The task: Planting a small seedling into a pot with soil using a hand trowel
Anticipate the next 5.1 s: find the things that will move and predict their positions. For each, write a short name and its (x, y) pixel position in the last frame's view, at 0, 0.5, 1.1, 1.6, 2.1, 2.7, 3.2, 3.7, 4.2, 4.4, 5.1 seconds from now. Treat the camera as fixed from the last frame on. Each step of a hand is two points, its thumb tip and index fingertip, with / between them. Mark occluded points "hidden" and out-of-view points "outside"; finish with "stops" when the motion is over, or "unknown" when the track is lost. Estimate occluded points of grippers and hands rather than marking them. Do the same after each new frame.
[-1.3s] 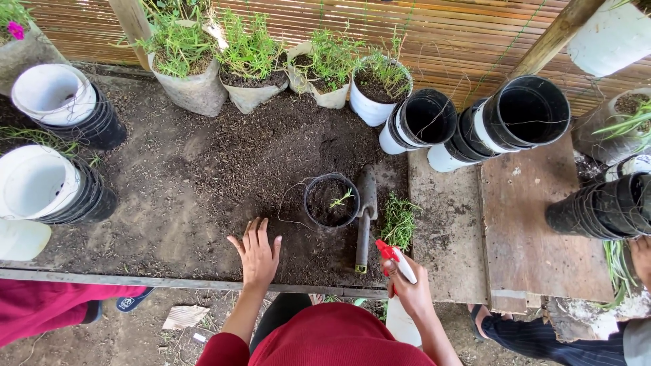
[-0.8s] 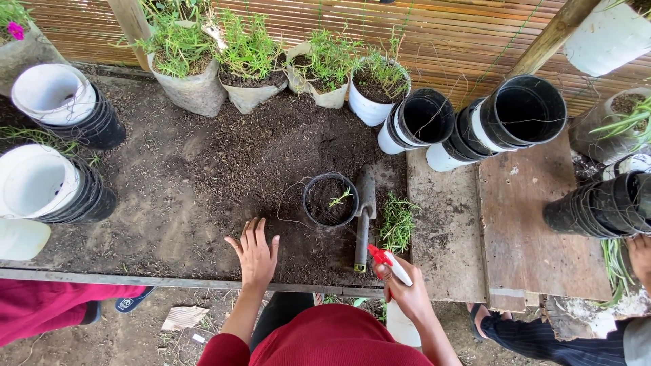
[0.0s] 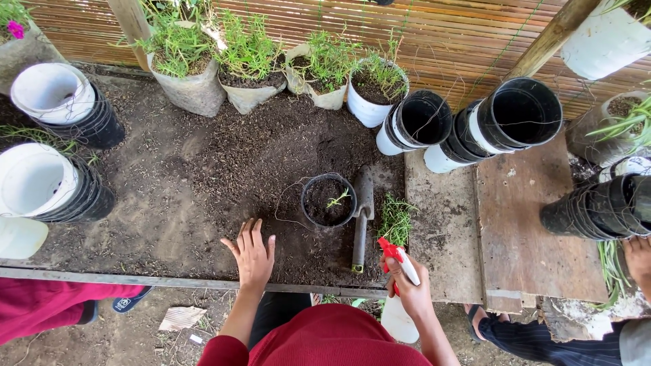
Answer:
white spray bottle with red trigger: (400, 301) (402, 302) (402, 302) (400, 302) (401, 301) (415, 295) (457, 245) stops
left hand: (272, 236)/(259, 221) (273, 236)/(260, 221) (274, 237)/(261, 221) (275, 237)/(262, 220) (275, 236)/(262, 220) (273, 235)/(267, 221) (316, 203)/(327, 194) (277, 204)/(286, 202) (309, 200)/(307, 187) (306, 199)/(310, 183) (303, 202)/(299, 179)
right hand: (390, 261)/(381, 262) (394, 259)/(384, 257) (394, 259)/(383, 256) (386, 261)/(380, 264) (389, 261)/(382, 262) (421, 262)/(407, 251) (492, 218)/(492, 205) (458, 240)/(480, 240) (303, 186)/(305, 183) (315, 180)/(317, 182) (334, 178)/(328, 173)

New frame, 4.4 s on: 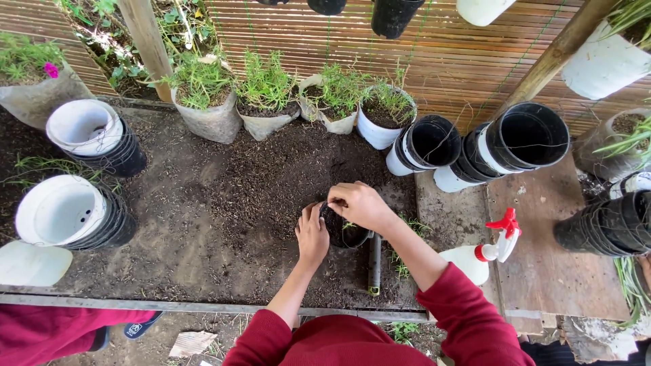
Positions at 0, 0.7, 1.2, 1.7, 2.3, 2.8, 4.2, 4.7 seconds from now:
black pot with seedling and wire hanger: (346, 225) (346, 225) (346, 225) (346, 225) (346, 225) (354, 236) (308, 219) (167, 29)
left hand: (320, 221)/(324, 205) (318, 224)/(314, 202) (331, 223)/(337, 222) (348, 210)/(356, 208) (342, 221)/(351, 218) (353, 211)/(358, 209) (293, 206)/(300, 202) outside
right hand: (331, 203)/(333, 205) (350, 201)/(344, 196) (361, 241)/(356, 240) (361, 236)/(356, 236) (376, 233)/(368, 236) (373, 234)/(367, 235) (345, 204)/(339, 209) outside

